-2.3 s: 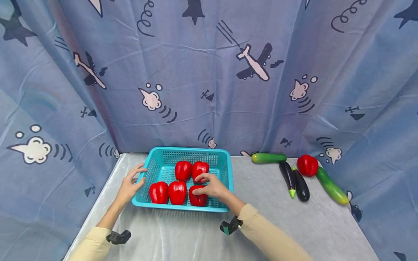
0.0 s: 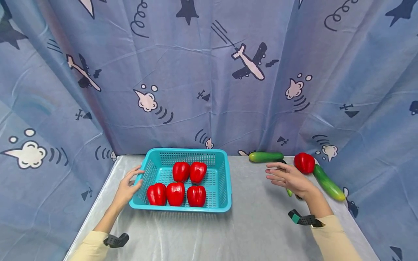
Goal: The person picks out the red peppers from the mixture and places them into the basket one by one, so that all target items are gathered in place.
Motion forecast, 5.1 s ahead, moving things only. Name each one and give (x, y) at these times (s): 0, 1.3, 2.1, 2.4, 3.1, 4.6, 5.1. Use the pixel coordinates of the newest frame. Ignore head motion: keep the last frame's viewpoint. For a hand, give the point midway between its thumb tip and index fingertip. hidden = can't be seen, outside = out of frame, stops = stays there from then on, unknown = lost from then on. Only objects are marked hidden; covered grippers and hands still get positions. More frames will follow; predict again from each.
red bell pepper: (304, 163) (303, 163) (304, 163) (304, 163) (303, 162) (287, 148) (265, 148)
right hand: (275, 168) (313, 156) (309, 153) (309, 155) (312, 159) (295, 144) (275, 144)

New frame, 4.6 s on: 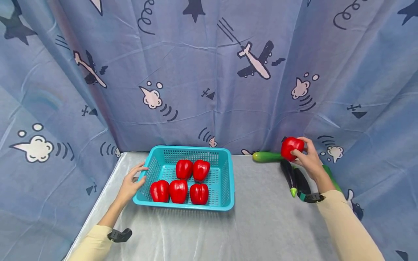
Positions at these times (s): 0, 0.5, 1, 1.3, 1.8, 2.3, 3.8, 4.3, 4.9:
red bell pepper: (292, 149) (269, 148) (252, 155) (244, 158) (230, 164) (224, 170) (214, 190) stops
right hand: (300, 144) (279, 144) (262, 150) (254, 153) (239, 159) (232, 165) (221, 185) stops

